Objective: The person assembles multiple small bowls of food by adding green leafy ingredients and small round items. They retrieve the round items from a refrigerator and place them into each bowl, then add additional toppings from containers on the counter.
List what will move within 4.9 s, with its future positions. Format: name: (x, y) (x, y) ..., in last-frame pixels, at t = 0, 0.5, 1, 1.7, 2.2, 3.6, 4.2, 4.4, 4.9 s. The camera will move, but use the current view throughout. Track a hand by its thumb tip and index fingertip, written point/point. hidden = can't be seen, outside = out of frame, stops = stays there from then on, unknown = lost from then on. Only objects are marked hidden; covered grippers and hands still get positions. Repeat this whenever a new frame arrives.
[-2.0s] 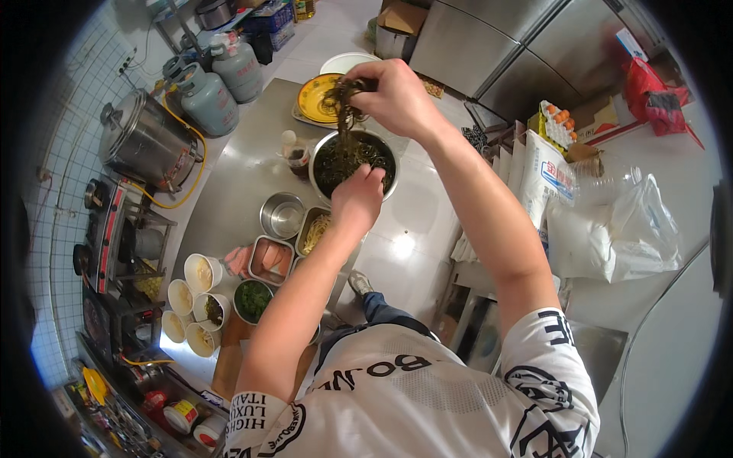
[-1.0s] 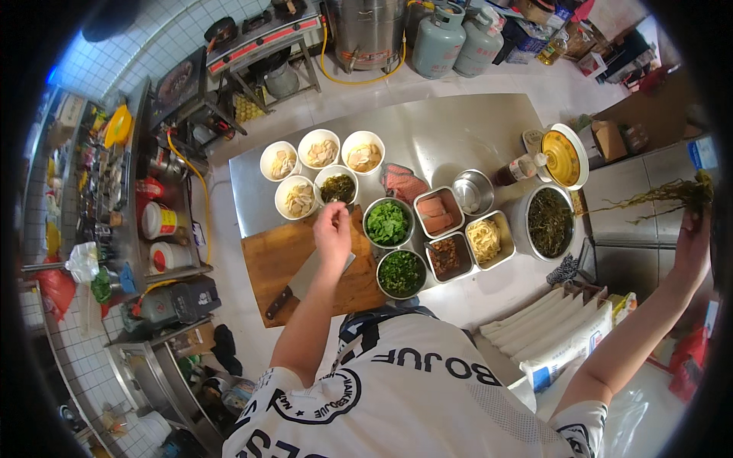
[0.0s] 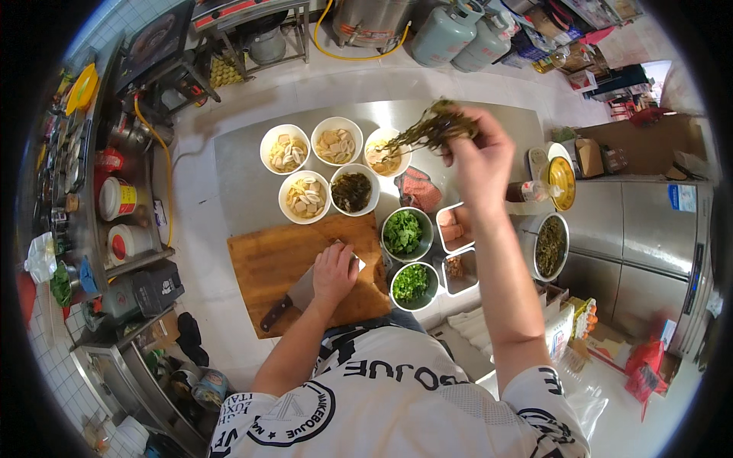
bunch of shredded kelp: (438, 126) (383, 152) stops
bunch of shredded kelp: hidden hidden hidden hidden hidden (557, 242) (578, 242) (614, 251) (648, 250)
right hand: (450, 128)/(445, 112) (407, 145)/(404, 137) (398, 147)/(386, 135) (369, 151)/(369, 147) (381, 161)/(376, 156) (569, 243)/(570, 239) (597, 245)/(599, 238) (631, 253)/(634, 245) (666, 257)/(671, 248)

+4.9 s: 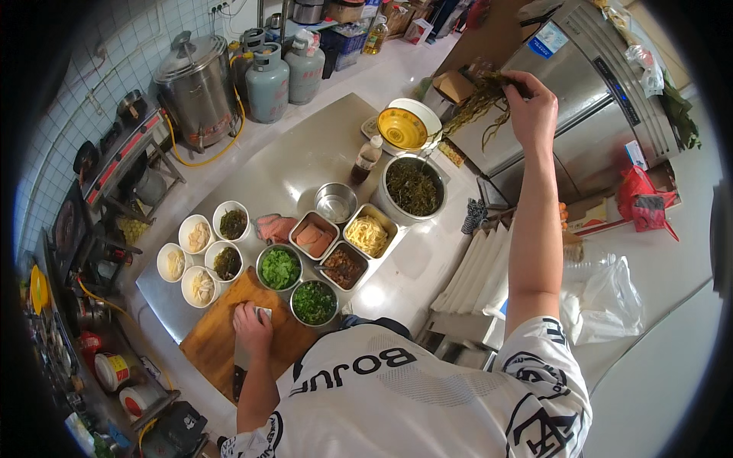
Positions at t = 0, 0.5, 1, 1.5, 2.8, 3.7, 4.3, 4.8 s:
bunch of shredded kelp: (483, 101) (422, 181) (476, 99) (333, 41) (195, 239) stops
bunch of shredded kelp: hidden hidden hidden hidden hidden (422, 181) (427, 170) (489, 111)
right hand: (508, 86)/(507, 74) (436, 170)/(434, 163) (504, 87)/(499, 76) (360, 11)/(345, 0) (207, 240)/(191, 239) (435, 169)/(434, 164) (443, 159)/(442, 150) (518, 91)/(516, 82)

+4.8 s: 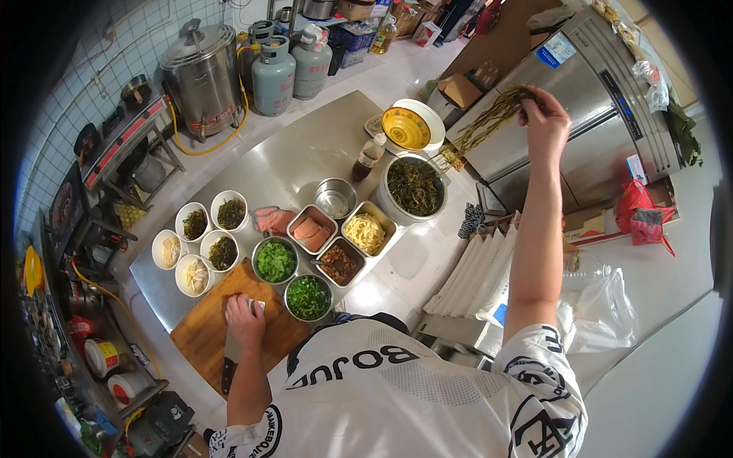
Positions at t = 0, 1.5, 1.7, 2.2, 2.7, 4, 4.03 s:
bunch of shredded kelp: (495, 114) (160, 261) (195, 276) stops
right hand: (525, 97)/(524, 88) (168, 259)/(155, 254) (201, 275)/(192, 263) (280, 204)/(275, 197) (402, 195)/(399, 179) (468, 146)/(467, 137) (474, 140)/(473, 131)

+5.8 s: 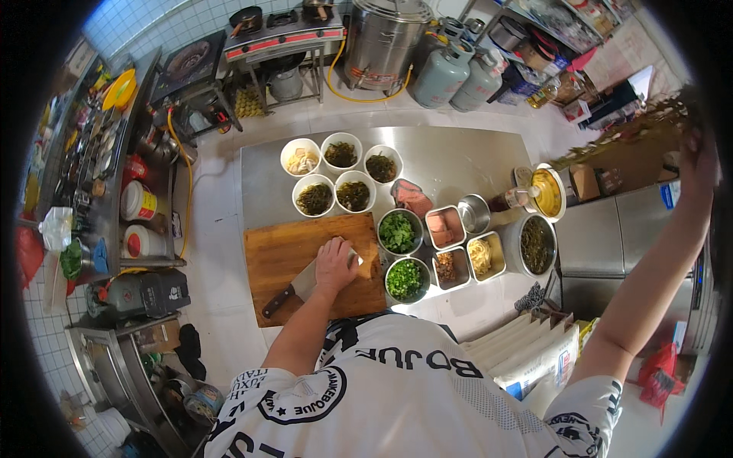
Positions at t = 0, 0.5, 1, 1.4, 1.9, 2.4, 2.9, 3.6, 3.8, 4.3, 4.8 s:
bunch of shredded kelp: (653, 120) (396, 10) (304, 138) (301, 160) stops
small pinch of kelp strands: hidden hidden hidden hidden hidden hidden hidden (577, 232) (590, 234) (607, 190) (360, 186)
left hand: (356, 257)/(350, 246) (360, 261)/(354, 250) (361, 263)/(356, 253) (361, 265)/(357, 254) (360, 264)/(356, 254) (359, 263)/(355, 255) (349, 250)/(346, 241) (317, 185)/(314, 185) (324, 182)/(320, 180) (349, 186)/(344, 187) (338, 231)/(336, 225)

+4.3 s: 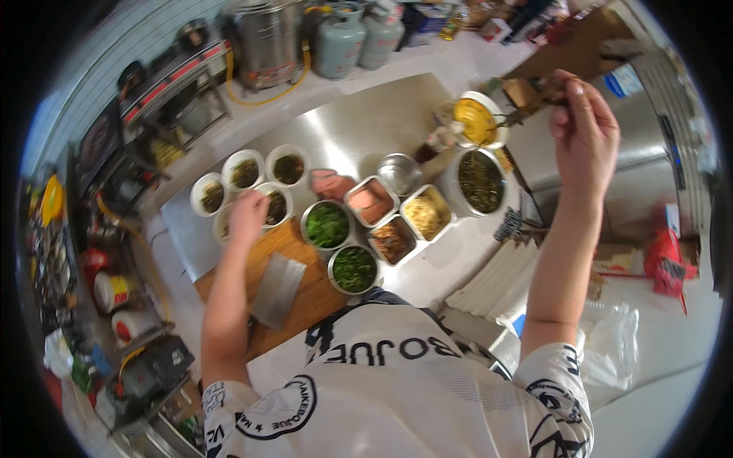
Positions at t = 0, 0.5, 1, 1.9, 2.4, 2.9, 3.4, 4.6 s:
small pinch of kelp strands: (529, 103) (264, 201) hidden hidden hidden hidden hidden hidden
small pinch of kelp strands: hidden hidden hidden (536, 131) (275, 206) hidden hidden hidden
left hand: (263, 201)/(261, 203) (269, 249)/(264, 245) (290, 272)/(282, 269) (297, 280)/(292, 272) (307, 286)/(298, 273) (310, 286)/(302, 272) (255, 257)/(245, 250) (260, 249)/(247, 240)
right hand: (575, 83)/(562, 73) (275, 189)/(273, 178) (414, 172)/(413, 166) (548, 123)/(544, 117) (288, 204)/(283, 195) (265, 204)/(264, 203) (273, 212)/(272, 204) (274, 196)/(273, 191)

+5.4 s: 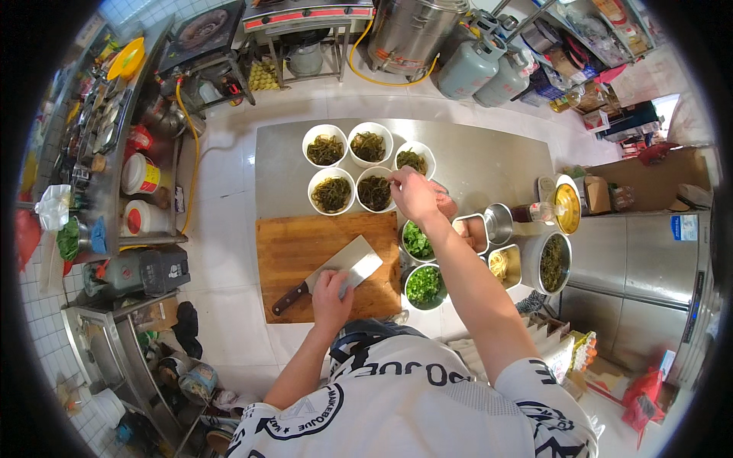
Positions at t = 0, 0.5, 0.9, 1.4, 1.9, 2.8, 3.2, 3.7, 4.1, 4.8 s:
stainless steel refrigerator door: (662, 254) (662, 254) (662, 254) (662, 254) (662, 254) (674, 270) (670, 251) (668, 240) stops
left hand: (350, 288)/(346, 274) (364, 286)/(361, 275) (439, 300)/(432, 310) (556, 326)/(573, 311) (595, 283)/(600, 279) (649, 284)/(654, 282) (652, 325)/(655, 323) (649, 282)/(649, 271) (650, 263)/(645, 244) (640, 260)/(637, 258)
right hand: (390, 184)/(392, 182) (393, 175)/(394, 172) (549, 252)/(553, 256) (575, 311)/(579, 306) (578, 349)/(582, 347) (643, 289)/(648, 301) (632, 304)/(635, 295) (633, 261)/(634, 256) (636, 261)/(641, 260) (635, 269)/(641, 263)

